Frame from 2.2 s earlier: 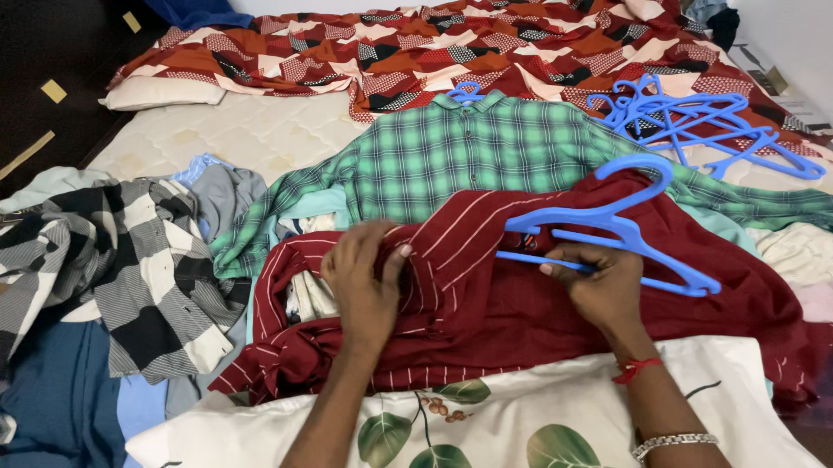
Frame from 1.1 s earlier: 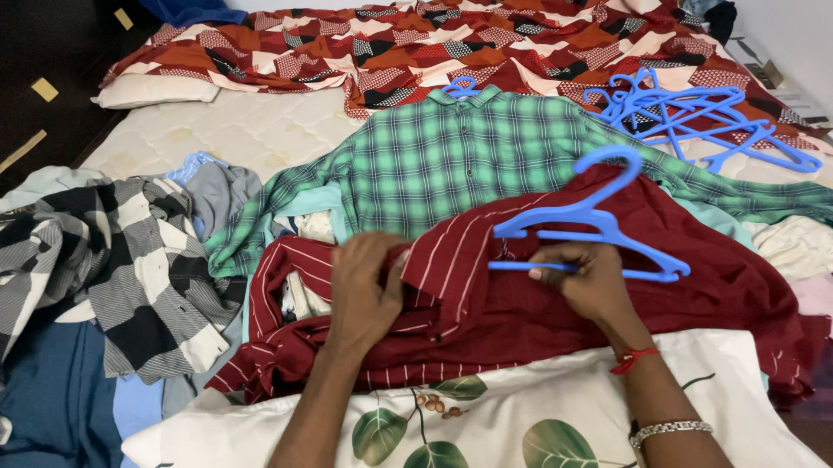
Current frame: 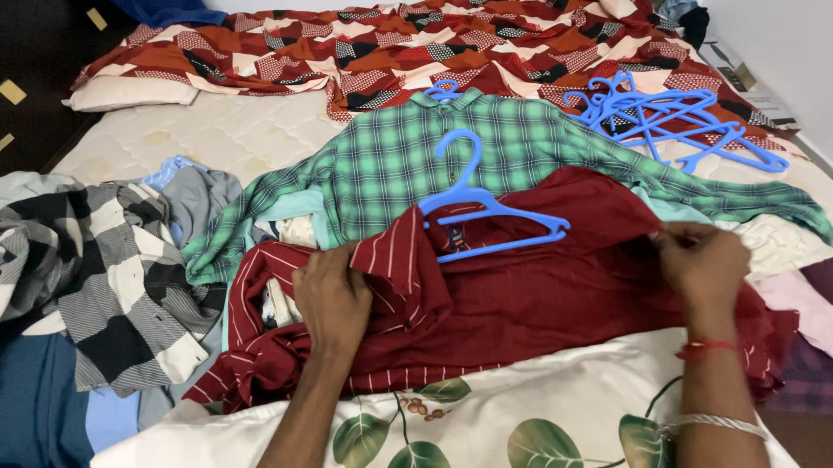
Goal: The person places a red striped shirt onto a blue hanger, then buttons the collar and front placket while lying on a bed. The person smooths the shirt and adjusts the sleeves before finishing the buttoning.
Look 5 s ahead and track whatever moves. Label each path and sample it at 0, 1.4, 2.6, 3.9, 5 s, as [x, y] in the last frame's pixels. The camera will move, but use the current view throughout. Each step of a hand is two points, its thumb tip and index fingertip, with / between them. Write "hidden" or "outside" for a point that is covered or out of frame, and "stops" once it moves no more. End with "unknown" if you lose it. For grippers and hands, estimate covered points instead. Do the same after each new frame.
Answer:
red striped shirt: [501, 289] [502, 286] [521, 267] [503, 281] [470, 284]
blue plastic hanger: [471, 204] [447, 187] [472, 197] [503, 223] [470, 185]
left hand: [353, 271]/[356, 246] [333, 269]/[324, 242] [344, 259]/[348, 241] [361, 271]/[365, 247] [361, 264]/[358, 238]
right hand: [654, 231]/[670, 230] [687, 222]/[718, 229] [752, 186]/[765, 195] [648, 189]/[663, 197] [505, 329]/[502, 305]

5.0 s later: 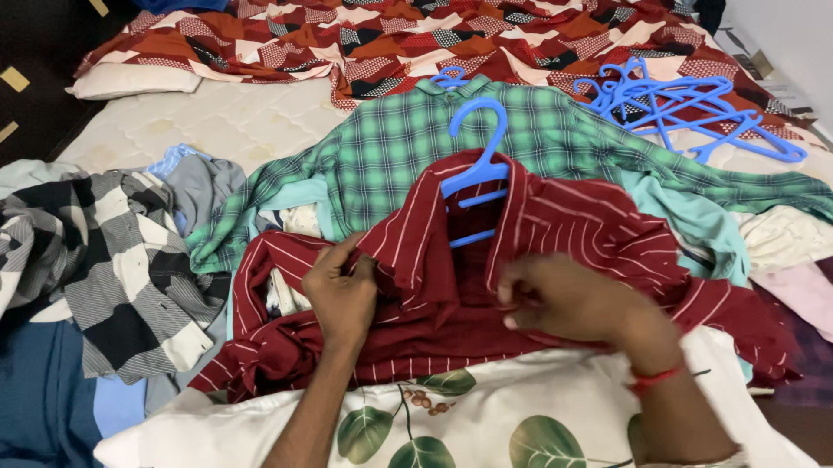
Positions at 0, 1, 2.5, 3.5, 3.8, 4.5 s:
red striped shirt: [475, 279] [489, 287] [481, 294] [477, 301] [474, 299] [498, 308]
blue plastic hanger: [476, 178] [514, 196] [471, 192] [456, 250] stops
left hand: [365, 257]/[362, 232] [351, 230]/[348, 208] [422, 258]/[429, 230] [456, 303]/[444, 302] [448, 313]/[449, 308] [468, 326]/[461, 306]
right hand: [509, 325]/[507, 301] [604, 223]/[607, 212] [561, 233]/[570, 219] [492, 308]/[534, 319] [480, 315]/[495, 325] [517, 302]/[527, 312]

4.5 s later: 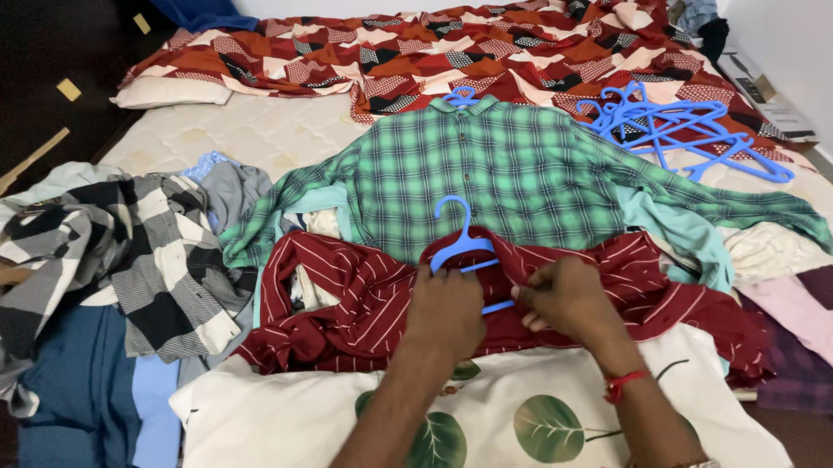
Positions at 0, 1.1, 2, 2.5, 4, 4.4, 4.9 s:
red striped shirt: [497, 296] [480, 291] [483, 288] [477, 289] [477, 290] [476, 290] [491, 287]
blue plastic hanger: [463, 247] [463, 247] [463, 247] [463, 247] [463, 247] [463, 247] [474, 234]
left hand: [468, 312]/[463, 294] [469, 274]/[465, 276] [475, 274]/[468, 273] [464, 261]/[471, 279] [473, 269]/[480, 277] [475, 274]/[480, 274] [499, 339]/[493, 324]
right hand: [515, 291]/[524, 301] [494, 287]/[487, 286] [491, 282]/[487, 272] [481, 275]/[483, 272] [505, 273]/[498, 255] [492, 278]/[489, 259] [531, 242]/[526, 233]

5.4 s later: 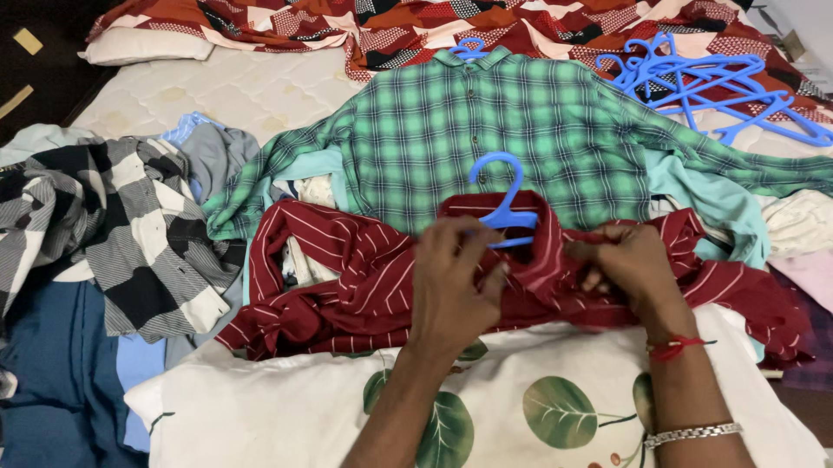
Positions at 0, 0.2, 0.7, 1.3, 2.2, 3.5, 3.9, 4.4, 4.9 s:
red striped shirt: [514, 276] [508, 260] [510, 247] stops
blue plastic hanger: [502, 217] [540, 179] [532, 143] stops
left hand: [501, 268]/[496, 239] [480, 243]/[448, 213] [463, 275]/[450, 251] [451, 258]/[431, 258] [432, 295]/[408, 276] [458, 313]/[446, 289] [500, 267]/[499, 248] [496, 256]/[482, 250] [484, 238]/[479, 238]
right hand: [573, 248]/[580, 251] [601, 226]/[599, 219] [580, 240]/[601, 222] [645, 262]/[655, 242] [653, 270]/[690, 246] [572, 338]/[606, 328] [514, 255]/[525, 224] [543, 263]/[544, 252] [536, 233]/[546, 232]

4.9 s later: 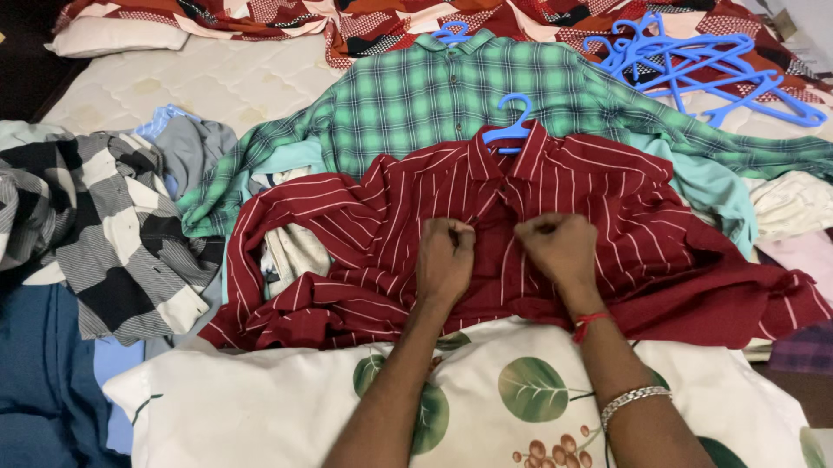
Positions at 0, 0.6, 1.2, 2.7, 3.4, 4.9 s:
left hand: [467, 231]/[463, 232] [495, 240]/[484, 221] [481, 241]/[469, 235] [481, 229]/[474, 229] [480, 226]/[485, 229] [482, 233]/[493, 243]
right hand: [520, 225]/[530, 224] [526, 213]/[518, 219] [547, 229]/[551, 227] [501, 228]/[494, 237] [499, 229]/[498, 232] [488, 249]/[500, 232]

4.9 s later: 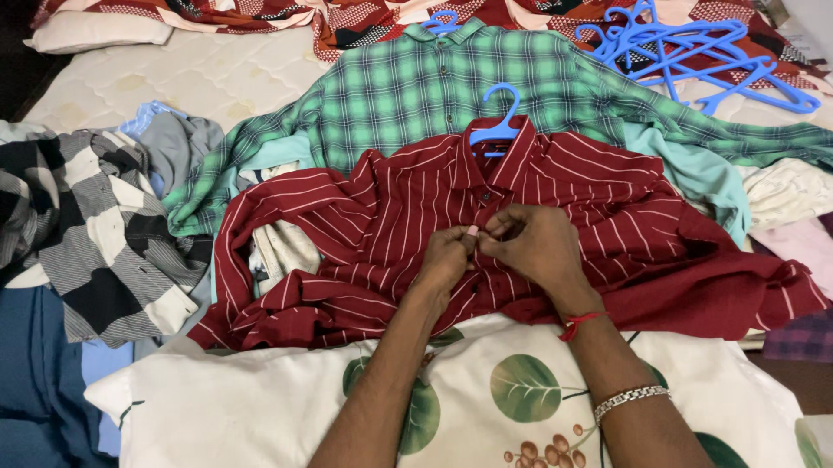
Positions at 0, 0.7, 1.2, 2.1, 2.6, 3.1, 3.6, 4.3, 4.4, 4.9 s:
left hand: [477, 227]/[489, 237] [477, 228]/[486, 238] [499, 245]/[497, 231] [473, 249]/[465, 235] [474, 289]/[482, 262] [461, 263]/[465, 257] [491, 249]/[492, 227] [508, 271]/[474, 297] [502, 286]/[475, 293] [500, 271]/[470, 253]
right hand: [483, 244]/[496, 226] [493, 231]/[487, 219] [495, 220]/[497, 234] [501, 253]/[510, 207] [503, 252]/[509, 242] [562, 200]/[561, 190] [552, 247]/[557, 250] [533, 279]/[547, 284] [526, 276]/[537, 286] [524, 275]/[515, 265]

